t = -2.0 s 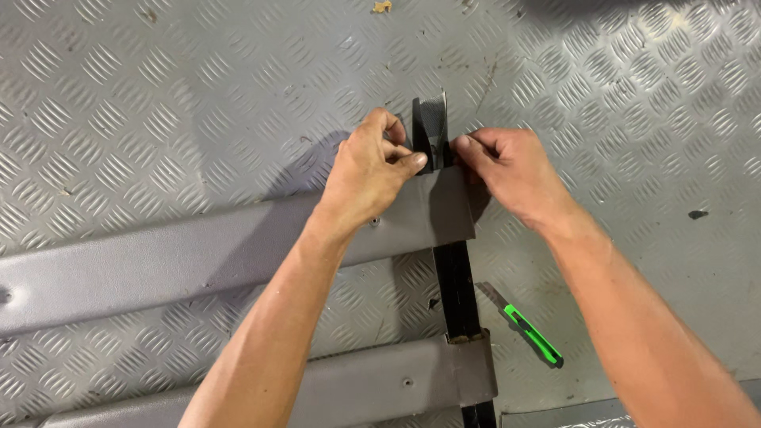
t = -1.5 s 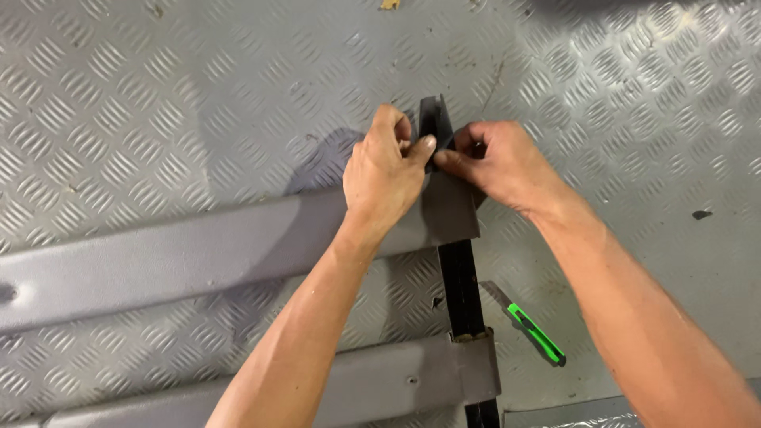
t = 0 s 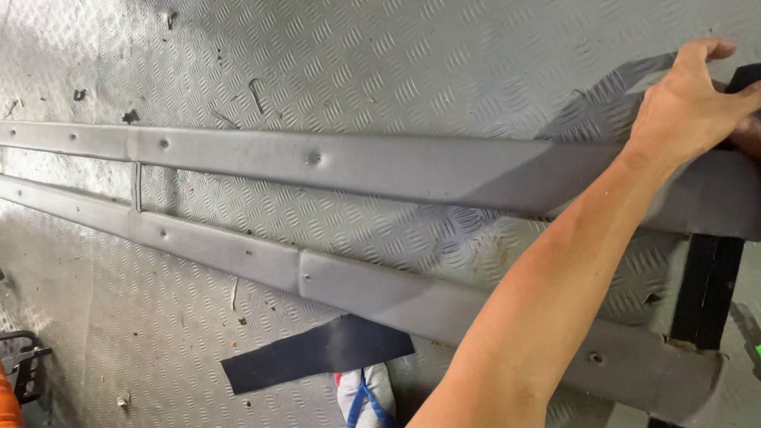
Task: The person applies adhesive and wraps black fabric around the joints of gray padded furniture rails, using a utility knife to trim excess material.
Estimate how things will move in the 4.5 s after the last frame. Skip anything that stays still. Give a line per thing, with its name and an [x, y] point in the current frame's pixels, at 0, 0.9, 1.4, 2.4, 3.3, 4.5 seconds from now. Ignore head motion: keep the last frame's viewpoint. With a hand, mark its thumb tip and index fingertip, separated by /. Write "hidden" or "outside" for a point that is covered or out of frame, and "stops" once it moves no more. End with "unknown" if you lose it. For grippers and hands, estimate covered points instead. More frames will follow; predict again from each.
green utility knife: [756, 351] [756, 351] [756, 351] [756, 351] outside outside
left hand: outside/[733, 26] [738, 84]/[727, 61] [747, 80]/[715, 75] [703, 145]/[734, 54] [714, 139]/[732, 62] [716, 139]/[753, 60]

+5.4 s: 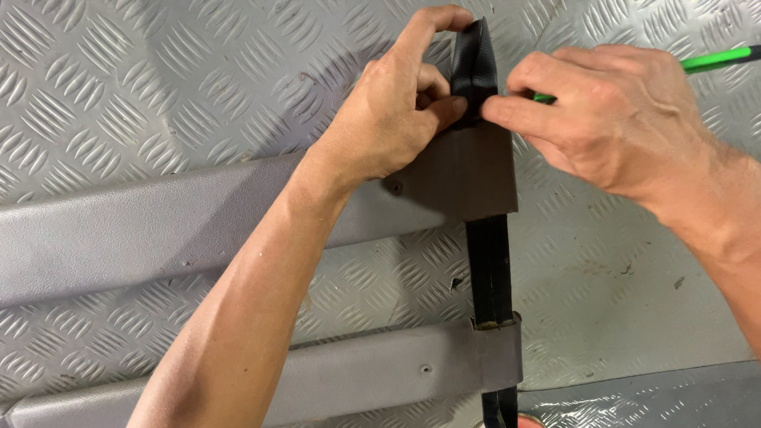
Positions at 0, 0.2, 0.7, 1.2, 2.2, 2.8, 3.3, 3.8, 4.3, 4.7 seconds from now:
green utility knife: [690, 65] [696, 70] [684, 88] [693, 83] [656, 89] [656, 72] [659, 87] [683, 91] [612, 122] [602, 133]
left hand: [458, 105]/[462, 18] [457, 108]/[460, 21] [458, 104]/[461, 19] [455, 110]/[455, 21] [445, 164]/[463, 123] [440, 170]/[461, 122] [435, 172]/[461, 121] [443, 160]/[458, 119] [451, 115]/[445, 110] [443, 115]/[445, 102]
right hand: [525, 113]/[497, 109] [530, 114]/[503, 112] [514, 120]/[499, 110] [518, 116]/[500, 109] [515, 100]/[502, 86] [492, 111]/[479, 102] [491, 115]/[478, 105] [507, 107]/[496, 100] [524, 94]/[519, 74] [513, 101]/[501, 77]

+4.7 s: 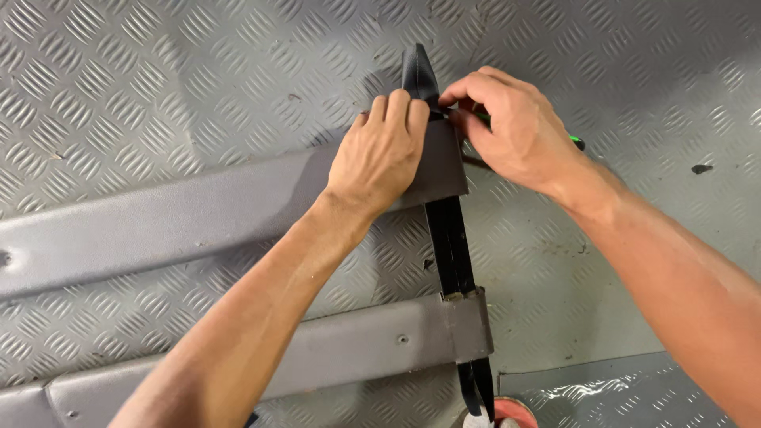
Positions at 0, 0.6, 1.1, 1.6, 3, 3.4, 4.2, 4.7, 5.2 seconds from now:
green utility knife: [523, 128] [547, 106] [533, 92] [543, 103] [518, 143] [537, 141] [555, 134] [528, 195] [561, 253]
left hand: [412, 130]/[411, 119] [391, 128]/[391, 122] [390, 139]/[395, 129] [389, 139]/[394, 129] [405, 129]/[396, 121] [398, 132]/[391, 119] [382, 123]/[381, 113] [420, 165]/[404, 115] [448, 344]/[445, 290]
right hand: [462, 113]/[450, 95] [450, 120]/[440, 114] [436, 126]/[426, 118] [438, 120]/[428, 120] [451, 126]/[443, 102] [436, 129]/[424, 118] [436, 125]/[427, 115] [512, 199]/[517, 180] [472, 253]/[475, 239]

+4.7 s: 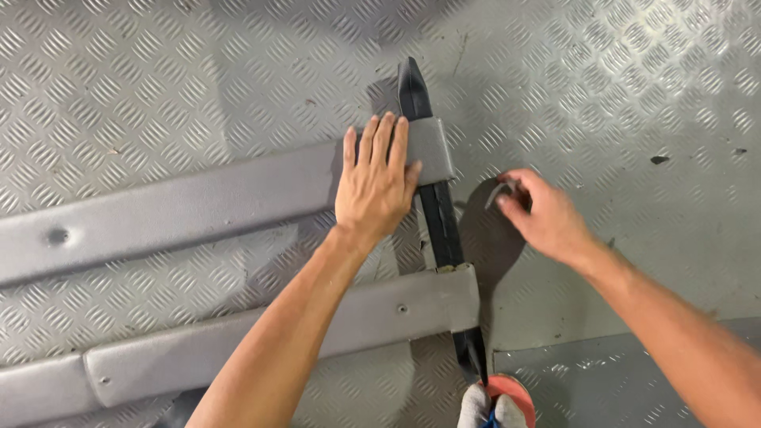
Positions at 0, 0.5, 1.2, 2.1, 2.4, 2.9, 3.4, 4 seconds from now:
green utility knife: [514, 193] [544, 239] [544, 239] [520, 225] [521, 253] [545, 238] stops
left hand: [416, 164]/[402, 121] [445, 327]/[441, 276] [448, 251]/[435, 247] [431, 164]/[445, 178] [440, 181]/[446, 188] [451, 221]/[446, 218] stops
right hand: [500, 196]/[504, 180] [465, 243]/[468, 232] [457, 243]/[460, 236] [507, 218]/[512, 211] [488, 243]/[484, 232] [472, 257]/[465, 249] stops

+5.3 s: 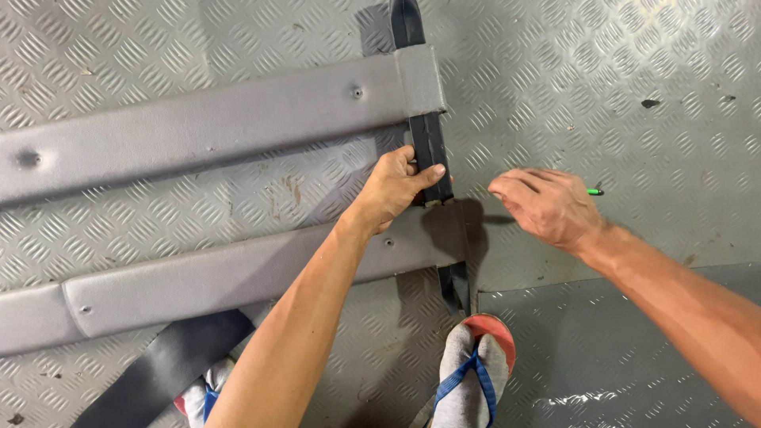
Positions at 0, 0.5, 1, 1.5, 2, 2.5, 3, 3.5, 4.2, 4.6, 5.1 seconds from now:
green utility knife: [571, 191] [555, 184] [530, 195] [530, 195] [515, 204] [522, 196] [570, 188] [554, 184] stops
left hand: [441, 169]/[439, 164] [441, 166]/[438, 164] [445, 212]/[445, 197] [447, 201]/[445, 197] [429, 202]/[428, 202] [444, 195]/[446, 185] [424, 184]/[420, 178] [421, 191]/[419, 194] stops
right hand: [500, 196]/[494, 187] [481, 200]/[471, 191] [511, 190]/[511, 179] [510, 191]/[510, 182] [495, 201]/[493, 191] [504, 193]/[501, 184] [490, 200]/[492, 184] [446, 203]/[464, 195] [448, 201]/[463, 196] [447, 198]/[465, 192] [454, 197]/[464, 192]

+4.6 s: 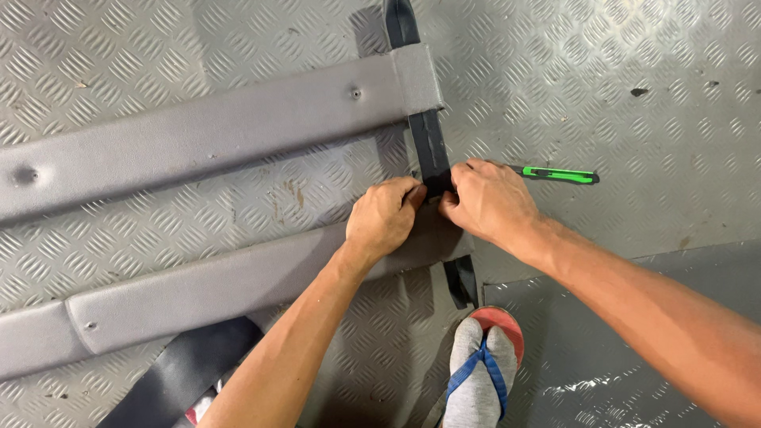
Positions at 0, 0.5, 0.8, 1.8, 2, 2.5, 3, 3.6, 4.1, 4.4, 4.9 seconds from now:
green utility knife: [551, 175] [551, 175] [551, 175] [551, 175] [551, 175] [551, 175] [551, 175] [551, 175] [549, 176] [499, 160] [498, 194]
left hand: [421, 189]/[420, 191] [421, 187]/[420, 190] [420, 187]/[419, 190] [414, 212]/[435, 193] [419, 210]/[437, 191] [417, 206]/[435, 187] [412, 193]/[424, 171] [427, 132]/[416, 111] [411, 114]/[403, 108] [399, 109]/[396, 104] [404, 165]/[423, 143]
right hand: [446, 194]/[463, 187] [454, 193]/[463, 187] [447, 196]/[461, 190] [452, 204]/[455, 187] [448, 212]/[457, 201] [464, 210]/[469, 202] [441, 213]/[451, 204] [501, 173]/[508, 146] [510, 172]/[518, 164] [485, 148]/[492, 131] [467, 134]/[466, 127]

